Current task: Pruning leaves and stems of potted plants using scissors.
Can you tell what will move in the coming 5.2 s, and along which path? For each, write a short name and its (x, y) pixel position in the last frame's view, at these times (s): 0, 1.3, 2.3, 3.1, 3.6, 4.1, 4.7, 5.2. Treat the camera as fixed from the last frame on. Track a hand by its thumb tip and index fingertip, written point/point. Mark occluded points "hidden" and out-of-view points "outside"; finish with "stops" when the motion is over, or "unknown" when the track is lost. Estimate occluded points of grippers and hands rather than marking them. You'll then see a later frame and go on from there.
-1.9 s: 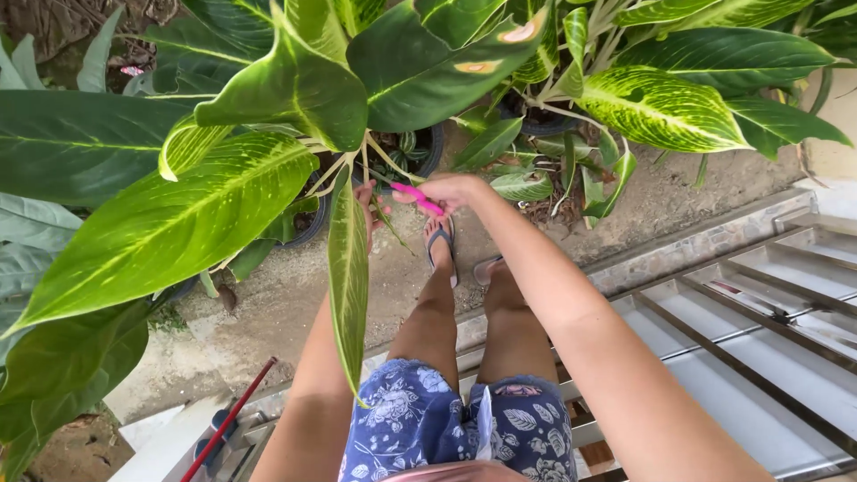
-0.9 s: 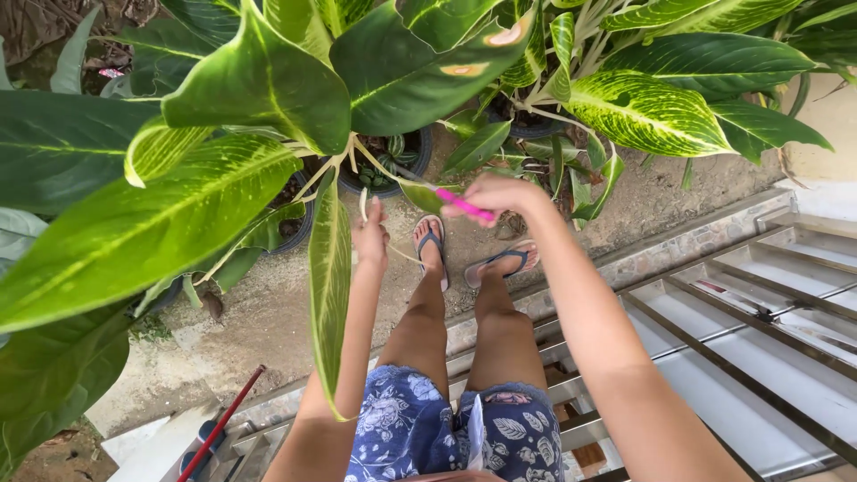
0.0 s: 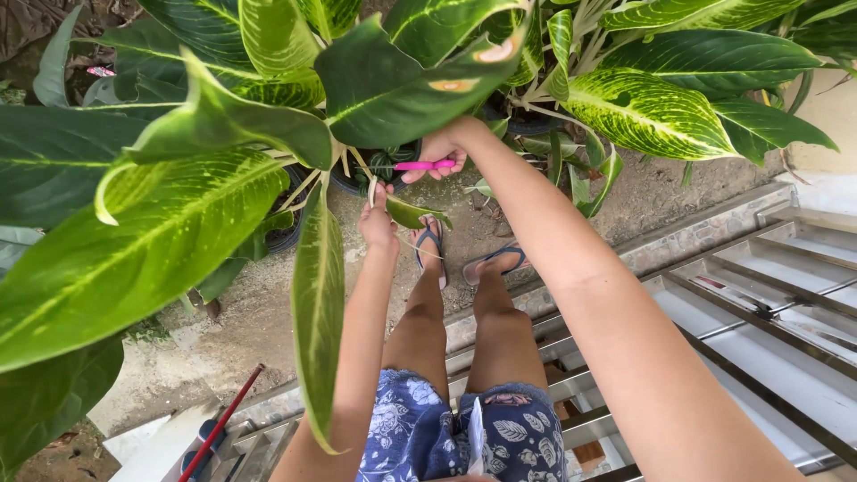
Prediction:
pink-handled scissors: (412, 166) (422, 178) (516, 217) (551, 237) (503, 220) (473, 161) (467, 100) (460, 104)
thin pale stem with withered tip: (402, 242) (368, 201) hidden hidden hidden hidden hidden hidden
small green leaf with pale stalk: (406, 212) (424, 239) (513, 280) hidden hidden hidden hidden hidden
left hand: (378, 185)/(383, 183) (375, 198)/(382, 195) (496, 219)/(496, 221) (448, 193)/(437, 207) (421, 95)/(415, 79) (413, 71)/(401, 52) (394, 101)/(372, 86) (357, 85)/(342, 74)
right hand: (402, 185)/(435, 173) (412, 197)/(441, 193) (497, 235)/(507, 227) (534, 245)/(546, 258) (492, 238)/(509, 250) (460, 174)/(478, 196) (455, 106)/(482, 133) (445, 118)/(473, 140)

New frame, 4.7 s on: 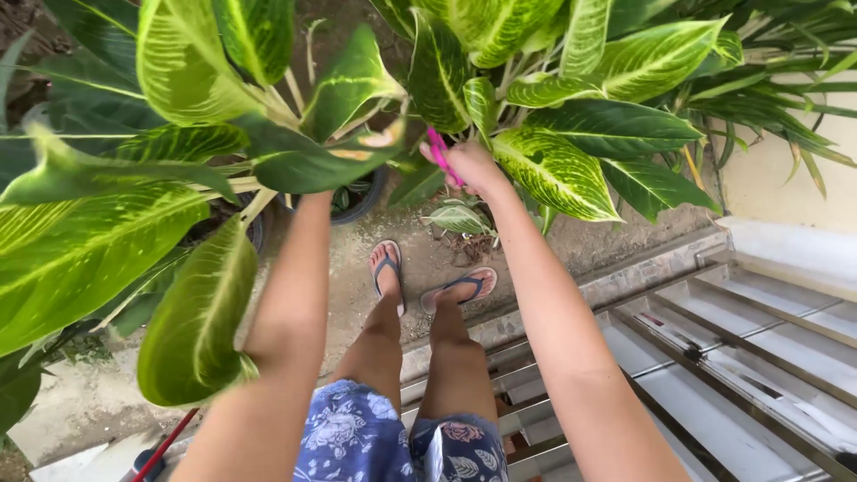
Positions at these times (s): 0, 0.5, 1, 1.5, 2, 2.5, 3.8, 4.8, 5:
pink-handled scissors: (437, 146) (429, 149) (448, 226) (460, 291) (478, 299) (517, 275) (548, 284) (523, 210) (533, 184)
left hand: (368, 134)/(348, 118) (333, 120)/(319, 108) (374, 156)/(359, 134) (407, 165)/(397, 164) (482, 274)/(484, 275) (529, 252)/(515, 255) (551, 164)/(595, 144) (561, 186)/(558, 190) (564, 152)/(566, 155)
right hand: (425, 151)/(448, 176) (415, 161)/(440, 182) (439, 238)/(465, 254) (450, 304)/(462, 321) (475, 312)/(472, 316) (513, 280)/(522, 263) (547, 276)/(533, 286) (582, 227)/(584, 216) (613, 142)/(610, 134)

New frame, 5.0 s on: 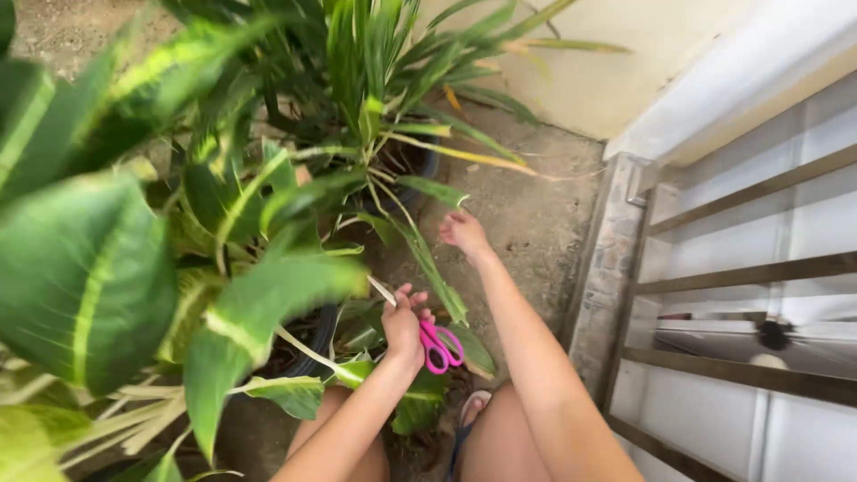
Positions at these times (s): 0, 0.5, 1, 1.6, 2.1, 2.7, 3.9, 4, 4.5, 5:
pink-handled scissors: (426, 333) (423, 287) (420, 278) (420, 279) (456, 225) (442, 208) (459, 191) (460, 191) (462, 195) (490, 215)
left hand: (400, 291)/(412, 286) (398, 254)/(403, 244) (396, 251)/(401, 238) (395, 256)/(400, 243) (364, 219)/(376, 202) (407, 255)/(418, 229) (400, 250)/(408, 236) (402, 251)/(408, 239) (414, 269)/(409, 267) (401, 246)/(402, 229)
right hand: (447, 216)/(443, 215) (433, 180)/(428, 181) (445, 170)/(447, 174) (425, 307)/(426, 286) (461, 239)/(472, 241) (440, 209)/(439, 215) (463, 188)/(457, 197) (463, 188)/(458, 196) (458, 193)/(456, 200) (489, 221)/(505, 219)

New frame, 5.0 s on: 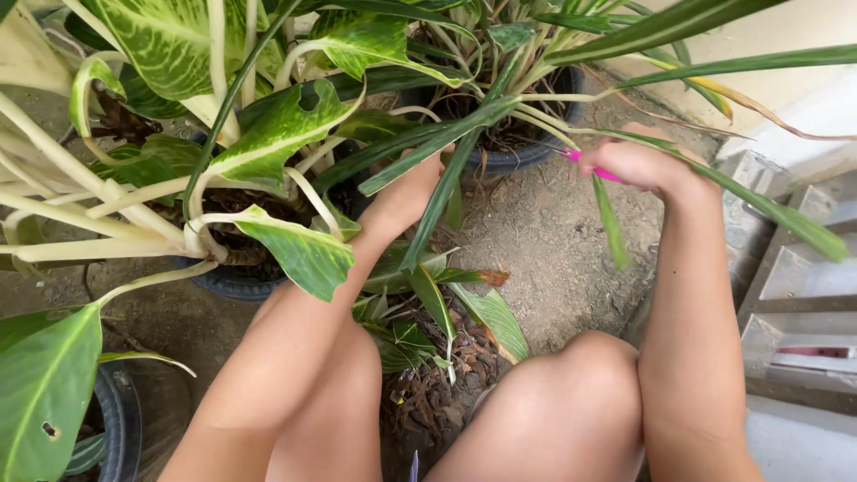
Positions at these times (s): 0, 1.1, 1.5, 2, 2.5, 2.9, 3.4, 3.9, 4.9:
pink-handled scissors: (581, 159) (567, 162) (518, 176) (521, 180) (511, 172) (517, 167) (498, 154) (490, 152) (477, 198)
left hand: (443, 167)/(450, 147) (470, 132)/(475, 151) (460, 143)/(457, 164) (463, 139)/(453, 159) (462, 138)/(451, 156) (464, 133)/(457, 158) (438, 131)/(443, 140) (440, 142)/(443, 146) (456, 161)/(465, 161)
right hand: (581, 165)/(596, 174) (570, 171)/(584, 181) (530, 200)/(551, 158) (515, 192)/(537, 205) (516, 150)/(520, 187) (514, 157)/(523, 182) (493, 146)/(506, 170) (472, 147)/(486, 165) (551, 144)/(538, 144)

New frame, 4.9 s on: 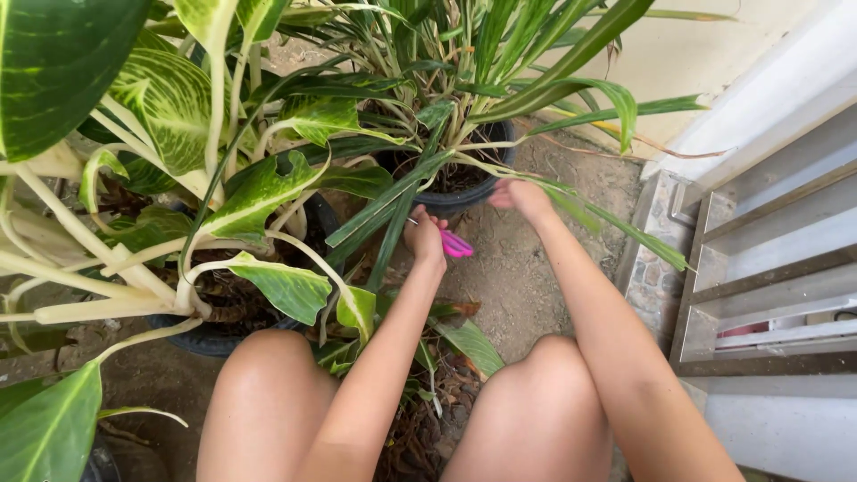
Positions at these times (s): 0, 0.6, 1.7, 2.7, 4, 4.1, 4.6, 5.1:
pink-handled scissors: (445, 238) (429, 231) (438, 217) (503, 287) (491, 318) (487, 315) (487, 311) (430, 301)
black pot with long narrow-leaved plant: (446, 147) (464, 153) (477, 169) (484, 162) stops
left hand: (421, 207)/(429, 206) (414, 198)/(418, 202) (455, 213)/(451, 222) (493, 253)/(505, 256) (474, 283)/(488, 292) (470, 280)/(485, 288) (480, 293)/(459, 269) (435, 274)/(427, 257)
right hand: (505, 183)/(494, 185) (500, 183)/(496, 192) (536, 196)/(539, 205) (550, 242)/(558, 248) (550, 222)/(543, 229) (540, 204)/(549, 226) (538, 185)/(557, 169) (522, 162)/(525, 162)

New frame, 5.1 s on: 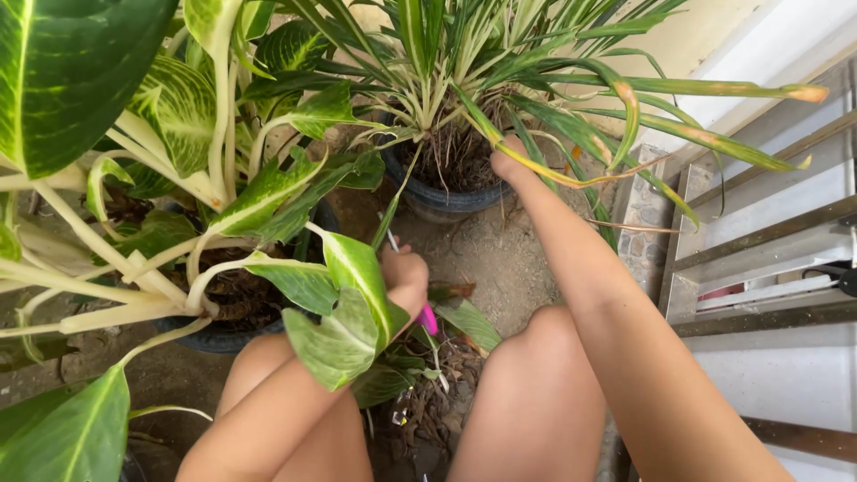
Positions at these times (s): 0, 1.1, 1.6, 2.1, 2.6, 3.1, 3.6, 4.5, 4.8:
pink-handled scissors: (416, 295) (452, 272) (448, 259) (433, 253) (450, 253) (447, 299) (449, 290) (544, 185) (546, 158)
bunch of dried brown leaf strands: hidden hidden (514, 193) (505, 252) (461, 283) (446, 337) hidden hidden hidden
left hand: (419, 268)/(410, 251) (449, 244)/(451, 219) (447, 214)/(451, 202) (438, 210)/(447, 198) (458, 268)/(446, 266) (441, 320)/(438, 325) (443, 231)/(454, 243) (496, 175)/(471, 169) (498, 165)/(500, 175)
right hand: (497, 149)/(501, 149) (519, 135)/(525, 140) (515, 144)/(510, 161) (495, 218)/(496, 224) (456, 287)/(450, 284) (440, 335)/(441, 326) (471, 314)/(466, 295) (530, 187)/(574, 204) (529, 165)/(573, 175)

